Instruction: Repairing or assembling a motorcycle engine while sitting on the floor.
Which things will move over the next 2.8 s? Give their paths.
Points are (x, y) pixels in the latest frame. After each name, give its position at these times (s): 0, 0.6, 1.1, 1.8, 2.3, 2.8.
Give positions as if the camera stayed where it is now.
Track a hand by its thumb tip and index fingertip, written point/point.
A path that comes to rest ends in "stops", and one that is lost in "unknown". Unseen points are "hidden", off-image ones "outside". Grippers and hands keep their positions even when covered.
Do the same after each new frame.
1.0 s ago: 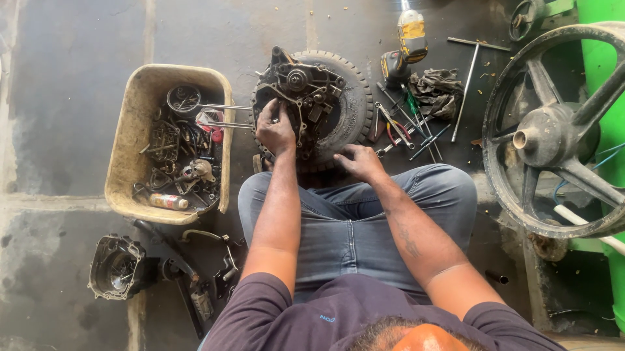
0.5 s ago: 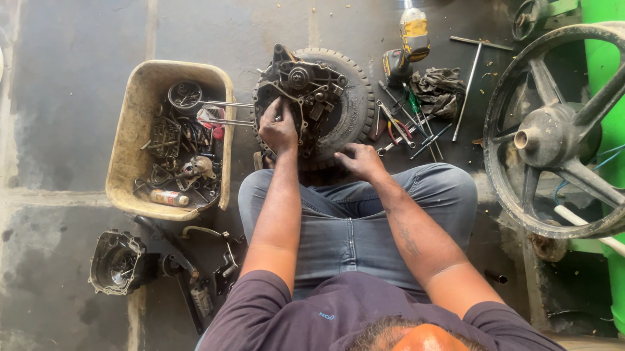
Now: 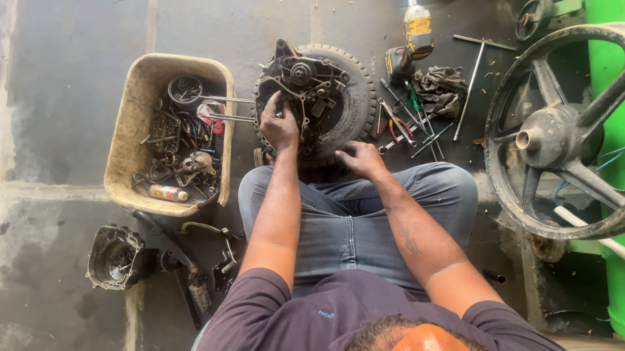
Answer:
left hand: (285, 100)/(278, 91) (285, 98)/(276, 91) (286, 102)/(277, 92) (287, 100)/(281, 102) (288, 100)/(277, 102) (288, 99)/(283, 103)

